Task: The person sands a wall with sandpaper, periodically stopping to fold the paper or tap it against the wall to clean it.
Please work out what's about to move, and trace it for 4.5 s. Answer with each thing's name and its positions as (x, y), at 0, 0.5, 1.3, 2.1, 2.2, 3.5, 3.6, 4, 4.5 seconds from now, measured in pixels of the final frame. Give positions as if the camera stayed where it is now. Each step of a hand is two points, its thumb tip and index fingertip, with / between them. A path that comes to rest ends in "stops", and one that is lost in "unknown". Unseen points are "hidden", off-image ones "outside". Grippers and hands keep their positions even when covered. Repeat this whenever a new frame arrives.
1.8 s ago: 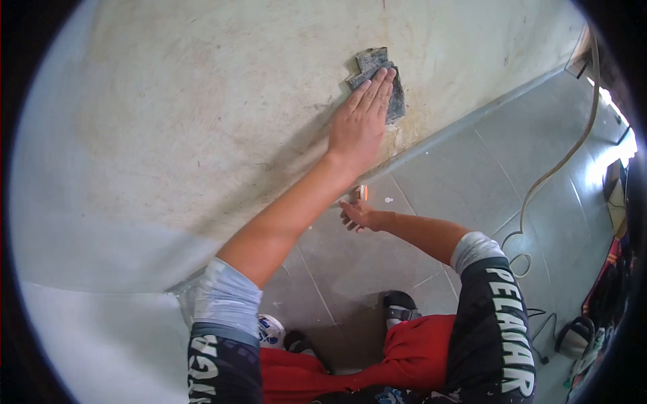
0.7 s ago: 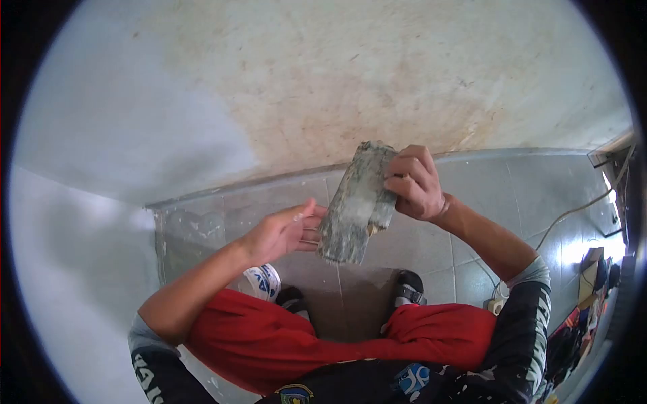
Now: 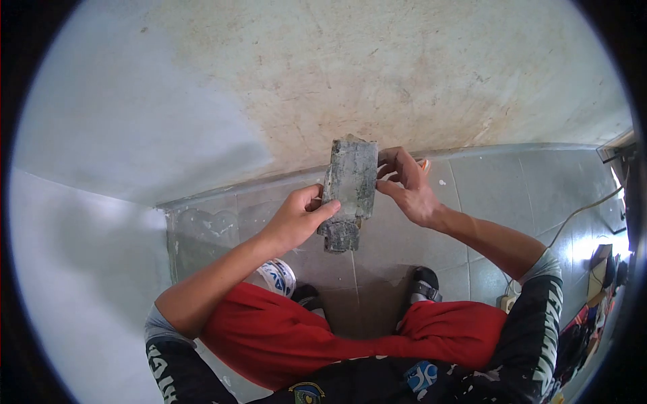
worn gray sandpaper: (350, 192) (357, 201) (356, 205) (357, 211) (357, 210) (351, 224) (352, 224) (343, 228) (340, 241)
left hand: (340, 201)/(341, 199) (346, 209)/(346, 207) (350, 208)/(348, 211) (345, 202)/(352, 207) (343, 200)/(354, 203) (342, 206)/(345, 216) (344, 207)/(346, 216) (340, 228)/(344, 216) (341, 242)/(341, 221)
right hand: (376, 182)/(378, 158) (372, 195)/(375, 145) (373, 196)/(377, 155) (377, 202)/(385, 178) (376, 202)/(382, 178) (386, 213)/(381, 206) (387, 213)/(380, 207) (380, 216)/(377, 207) (374, 249)/(375, 231)

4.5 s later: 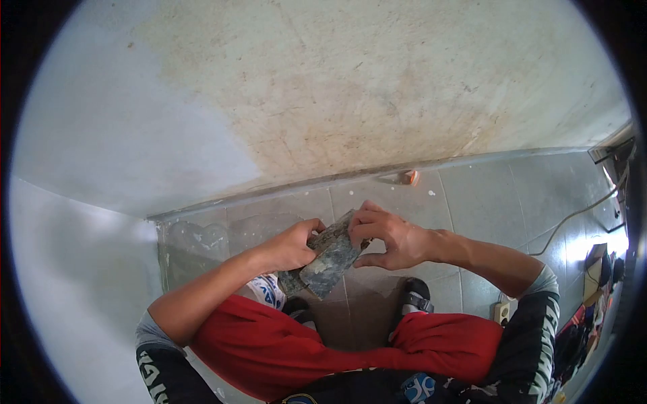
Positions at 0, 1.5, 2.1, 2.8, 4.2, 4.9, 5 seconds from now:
worn gray sandpaper: (328, 257) (321, 250) (424, 159) (487, 111) (512, 111) (505, 111) (511, 113)
left hand: (329, 258)/(329, 236) (333, 246)/(329, 226) (325, 238)/(328, 241) (304, 237)/(306, 239) (392, 308)/(392, 275) (361, 179)/(383, 141) (338, 180)/(358, 153)
right hand: (362, 265)/(362, 247) (349, 252)/(337, 232) (431, 177)/(437, 171) (474, 118)/(498, 114) (502, 113)/(511, 113) (496, 111)/(500, 112) (504, 111)/(506, 113)

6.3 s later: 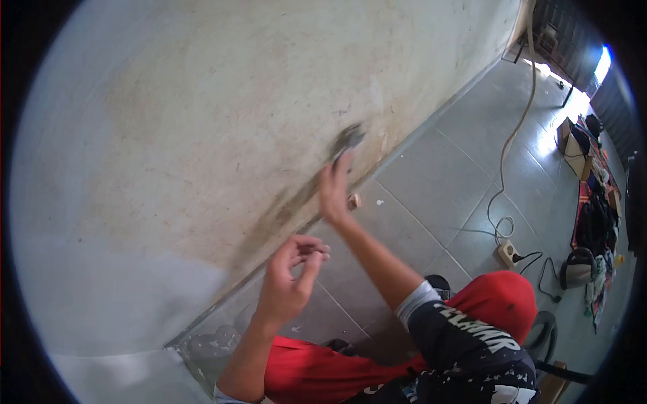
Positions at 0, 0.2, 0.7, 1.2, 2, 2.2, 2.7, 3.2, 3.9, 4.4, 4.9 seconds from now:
worn gray sandpaper: (346, 143) (362, 128) (370, 119) (382, 107) (332, 152) (392, 104) (394, 100) (389, 101) (320, 159) (324, 164) (334, 166)
left hand: (316, 253)/(319, 242) (338, 284)/(333, 268) (325, 293)/(313, 282) (330, 294)/(317, 287) (332, 289)/(322, 279) (297, 310)/(286, 300) (292, 322)/(278, 311) (297, 319)/(284, 306) (317, 299)/(306, 285) (322, 300)/(309, 285) (318, 308)/(305, 292)
right hand: (324, 162)/(348, 146) (346, 140)/(363, 128) (354, 131)/(371, 126) (369, 114)/(379, 114) (308, 167)/(339, 147) (381, 105)/(390, 107) (379, 105)/(389, 105) (371, 110)/(386, 106) (290, 191)/(322, 166) (300, 184)/(328, 165) (314, 181)/(338, 166)

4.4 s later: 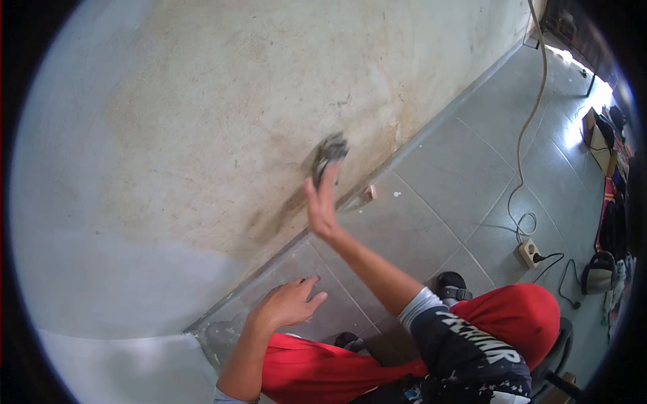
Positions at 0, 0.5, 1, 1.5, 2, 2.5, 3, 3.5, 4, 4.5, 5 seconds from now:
worn gray sandpaper: (330, 157) (342, 158) (365, 141) (358, 142) (356, 146) (358, 144) (346, 153) (346, 151) (341, 154) (334, 164) (351, 166)
left hand: (323, 293)/(314, 277) (318, 300)/(310, 284) (316, 304)/(306, 288) (336, 286)/(327, 270) (334, 290)/(327, 274) (335, 287)/(329, 270) (332, 294)/(324, 278) (332, 290)/(325, 274) (337, 289)/(330, 274) (338, 293)/(332, 273) (322, 292)/(315, 274)
right hand: (304, 177)/(335, 157) (321, 173)/(347, 158) (348, 146)/(370, 143) (335, 152)/(357, 147) (333, 148)/(355, 146) (327, 152)/(361, 139) (316, 164)/(350, 148) (322, 159)/(358, 147) (318, 168)/(353, 150) (312, 178)/(342, 163) (341, 165)/(350, 165)

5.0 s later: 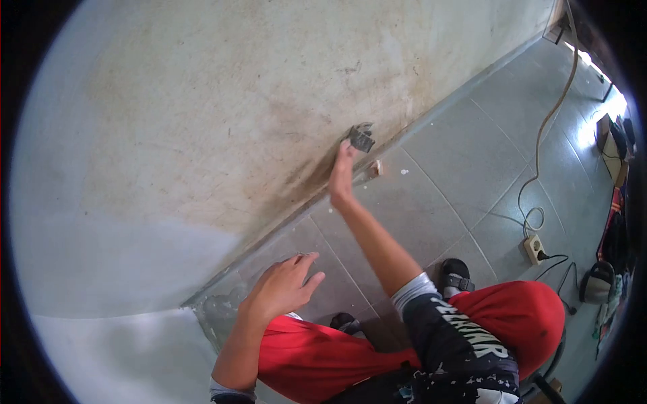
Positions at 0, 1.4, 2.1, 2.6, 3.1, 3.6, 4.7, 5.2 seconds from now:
worn gray sandpaper: (358, 139) (381, 123) (378, 125) (385, 125) (356, 141) (349, 170) (282, 218) (281, 219)
left hand: (319, 274)/(313, 254) (317, 277)/(310, 258) (306, 296)/(299, 276) (307, 301)/(300, 279) (325, 285)/(318, 264) (307, 283)/(299, 263) (274, 222)/(264, 219) (272, 223)/(256, 221)
right hand: (347, 138)/(357, 138) (371, 127)/(381, 128) (375, 126)/(377, 128) (376, 122)/(380, 125) (338, 149)/(356, 143) (343, 169)/(358, 154) (303, 221)/(295, 214) (299, 227)/(294, 221)

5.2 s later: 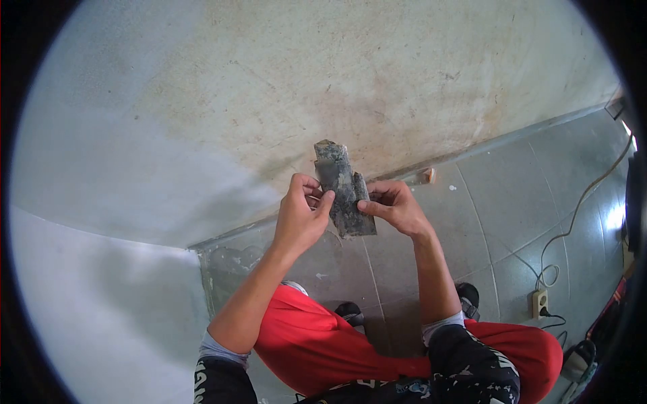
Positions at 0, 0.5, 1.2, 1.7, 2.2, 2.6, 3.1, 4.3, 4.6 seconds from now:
worn gray sandpaper: (343, 190) (342, 191) (347, 179) (350, 191) (350, 194) (349, 193) (352, 185) (355, 184) (343, 186)
left hand: (333, 191)/(316, 184) (348, 195)/(329, 179) (331, 187)/(330, 177) (327, 185)/(324, 181) (320, 182)/(318, 176) (315, 179)/(313, 171) (311, 178)/(313, 170) (338, 184)/(343, 176) (336, 185)/(345, 178)
right hand: (359, 202)/(354, 196) (353, 212)/(350, 199) (368, 180)/(376, 160) (355, 193)/(358, 178) (354, 201)/(360, 179) (372, 193)/(368, 174) (369, 188)/(378, 169) (364, 181)/(378, 162) (360, 188)/(357, 163)

